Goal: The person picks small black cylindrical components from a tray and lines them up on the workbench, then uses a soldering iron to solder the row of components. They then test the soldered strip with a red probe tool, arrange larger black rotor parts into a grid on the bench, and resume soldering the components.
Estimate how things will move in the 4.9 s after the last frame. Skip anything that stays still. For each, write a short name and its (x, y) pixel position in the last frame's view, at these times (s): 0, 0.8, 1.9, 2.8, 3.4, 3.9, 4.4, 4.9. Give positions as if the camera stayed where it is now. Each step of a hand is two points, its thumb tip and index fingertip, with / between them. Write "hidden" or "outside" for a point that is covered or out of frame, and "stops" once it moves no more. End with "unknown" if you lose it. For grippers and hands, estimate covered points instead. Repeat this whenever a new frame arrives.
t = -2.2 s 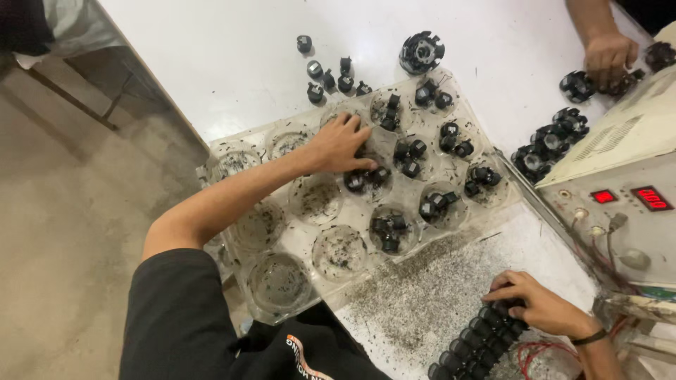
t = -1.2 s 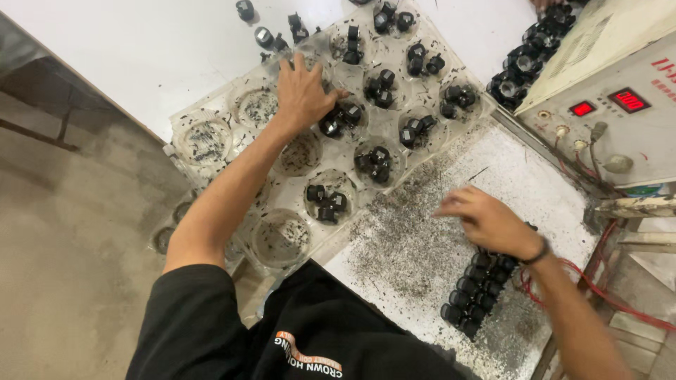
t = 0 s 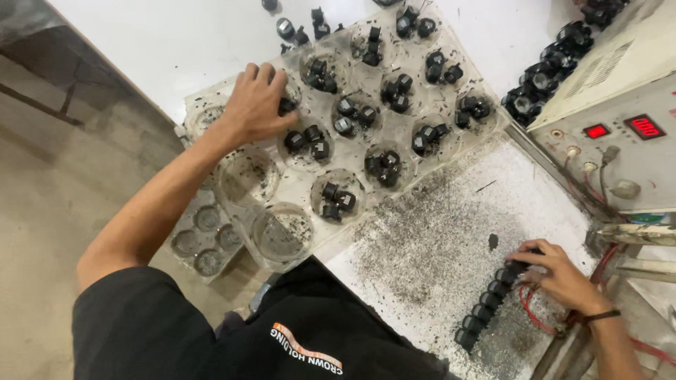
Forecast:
clear plastic tray: (343, 129) (343, 129) (343, 129) (336, 139) (379, 97) outside outside outside
bunch of small black components: (337, 201) (337, 201) (337, 201) (337, 201) (403, 159) (491, 50) (503, 23) (503, 23)
bunch of small black components: (514, 268) (249, 187) (249, 187) (249, 187) (323, 154) (423, 47) (441, 21) (441, 21)
bunch of small black components: (474, 325) (474, 325) (393, 242) (273, 242) (366, 198) (470, 86) (479, 59) (479, 59)
bunch of small black components: hidden hidden (226, 134) (209, 133) (269, 126) (383, 21) outside outside
left hand: (302, 117)/(284, 90) (294, 100)/(287, 82) (243, 140)/(231, 121) (228, 200)/(213, 176) (313, 170)/(295, 152) (439, 47)/(408, 45) (350, 40)/outside (441, 105)/(452, 89)
right hand: (524, 282)/(511, 259) (467, 224)/(434, 218) (396, 254)/(390, 251) (430, 163)/(444, 162) (479, 96)/(486, 82) (502, 109)/(497, 101) (475, 109)/(481, 101) (424, 154)/(470, 109)

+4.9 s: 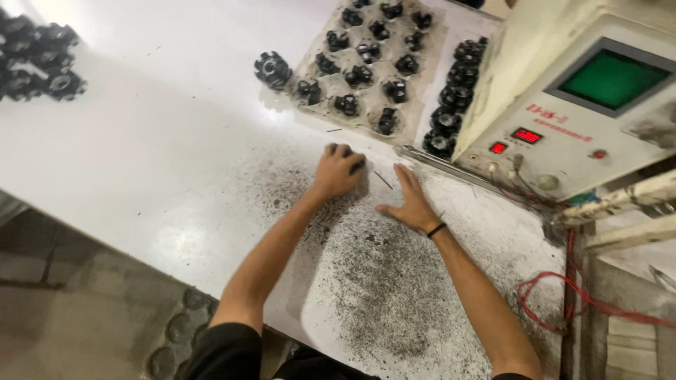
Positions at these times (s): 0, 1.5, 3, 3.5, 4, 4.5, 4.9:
small black cylindrical component: hidden (428, 285) (420, 255) stops
small black cylindrical component: hidden hidden (454, 298) (414, 282) stops
small black cylindrical component: hidden hidden (441, 281) (441, 281) (410, 296) stops
small black cylindrical component: hidden (489, 258) (489, 258) (489, 258) (489, 258) (465, 275) (430, 323)
left hand: (367, 166)/(370, 152) (423, 241)/(426, 231) (412, 274)/(437, 253) (411, 278)/(433, 257) (407, 288)/(435, 258) (418, 276)/(427, 261) (409, 288)/(415, 282)
right hand: (371, 208)/(393, 160) (429, 292)/(431, 287) (444, 301)/(454, 292) (417, 288)/(421, 289) (408, 307)/(414, 315) (463, 287)/(471, 277) (428, 329)/(433, 321)

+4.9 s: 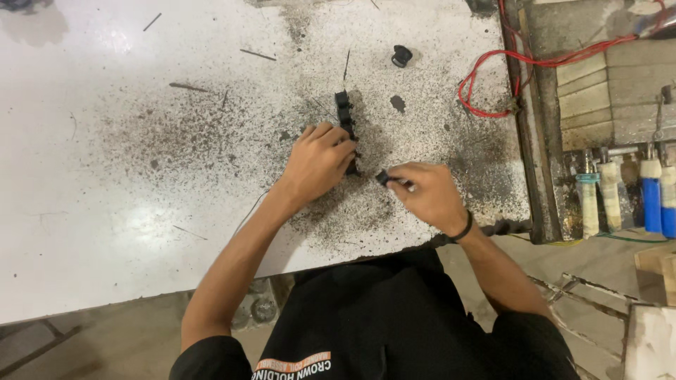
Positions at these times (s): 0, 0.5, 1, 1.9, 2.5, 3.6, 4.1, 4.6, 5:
cream soldering iron with teal collar: (587, 192) (587, 192) (587, 192) (593, 215) (401, 188) (526, 158) (457, 251) (452, 244) (436, 247)
thin solder wire: (251, 211) (251, 211) (251, 211) (242, 279) (379, 241) (374, 256) (264, 224) (262, 224) (268, 229)
small black cylindrical component: (384, 178) (354, 182) stops
small black cylindrical component: (401, 56) (398, 60) (374, 198) (357, 196) stops
left hand: (349, 157)/(352, 147) (347, 175)/(348, 170) (348, 189)/(354, 180) (272, 183)/(272, 177) (389, 211)/(396, 206) (384, 278)/(387, 272) (343, 218)/(351, 201) (353, 221)/(355, 203) (361, 220)/(363, 206)
right hand: (385, 184)/(387, 174) (390, 70)/(396, 43) (376, 204)/(378, 196) (584, 225)/(602, 228) (406, 211)/(418, 194) (544, 175)/(540, 161) (449, 252)/(459, 236) (442, 246)/(453, 231) (422, 245)/(434, 231)

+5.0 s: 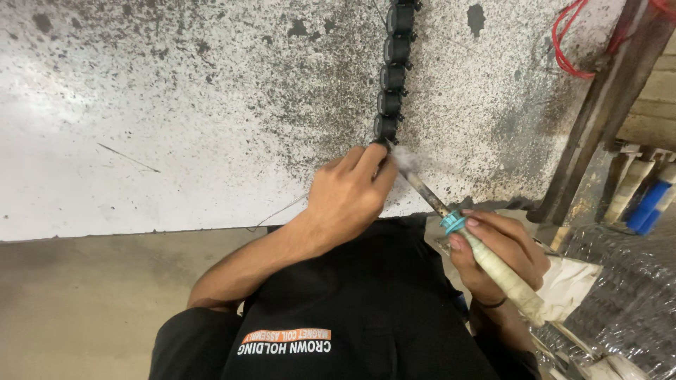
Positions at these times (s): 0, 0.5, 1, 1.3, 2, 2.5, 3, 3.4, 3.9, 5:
cream soldering iron with teal collar: (465, 234) (484, 214) (472, 212) (459, 220) (489, 191) (468, 192) (499, 167) (495, 158) (483, 162) (485, 136)
thin solder wire: (281, 209) (287, 204) (293, 199) (321, 176) (397, 117) hidden hidden hidden hidden hidden
left hand: (379, 178)/(386, 162) (369, 161)/(383, 133) (373, 160)/(382, 141) (378, 162)/(389, 142) (369, 137)/(384, 112) (379, 141)/(391, 123) (370, 95)/(397, 72) (379, 101)/(393, 89) (387, 96)/(396, 83) (388, 76)/(395, 64)
right hand: (452, 230)/(471, 218) (481, 222)/(491, 205) (466, 217)/(483, 205) (445, 219)/(465, 210) (488, 198)/(505, 184) (460, 191)/(479, 178) (496, 172)/(511, 158) (491, 162)/(509, 151) (470, 160)/(493, 149) (472, 130)/(498, 119)

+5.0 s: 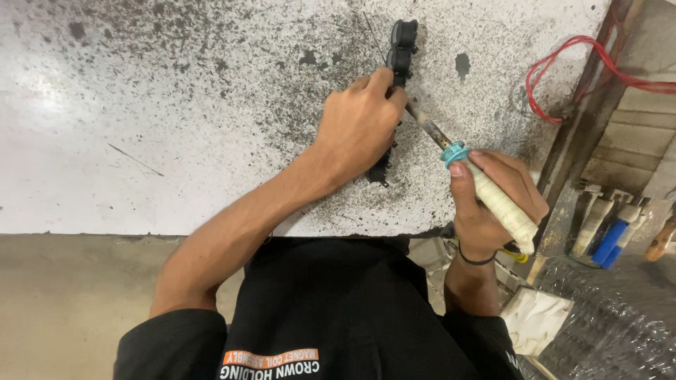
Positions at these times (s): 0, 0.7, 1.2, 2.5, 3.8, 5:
cream soldering iron with teal collar: (465, 166) (480, 166) (469, 165) (478, 132) (495, 106) (556, 274)
thin solder wire: hidden (277, 216) hidden (285, 223) (290, 207) hidden
left hand: (382, 108)/(389, 98) (376, 90)/(390, 78) (381, 111)/(385, 103) (391, 80)/(407, 62) (399, 48)/(406, 38) (417, 197)/(436, 197)
right hand: (455, 161)/(477, 153) (477, 168)/(492, 158) (459, 158)/(479, 152) (467, 125)/(488, 117) (487, 99)/(502, 90) (559, 285)/(556, 265)

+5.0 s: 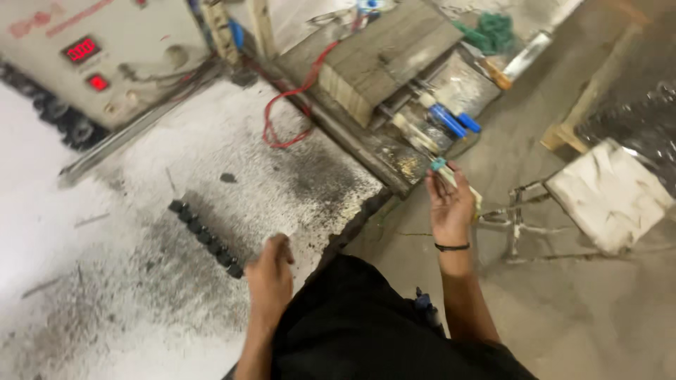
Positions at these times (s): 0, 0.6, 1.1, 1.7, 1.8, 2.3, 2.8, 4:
cream soldering iron with teal collar: (444, 172) (394, 142) stops
blue-handled soldering iron: (427, 100) (427, 100) (454, 126) (446, 162) (417, 187) (293, 220) (248, 171) (245, 178)
thin solder wire: hidden hidden hidden hidden (346, 248) (302, 244) (192, 346) (209, 343)
left hand: (280, 248)/(285, 236) (325, 253)/(325, 247) (325, 246)/(324, 243) (324, 252)/(328, 246) (340, 251)/(346, 245) (315, 238)/(321, 232) (149, 200)/(152, 190) (175, 204)/(181, 201)
right hand: (462, 173)/(449, 165) (410, 150)/(407, 144) (460, 150)/(473, 145) (452, 181)/(470, 177) (425, 200)/(442, 199) (316, 266)/(307, 213) (247, 165)/(239, 158) (251, 185)/(237, 174)

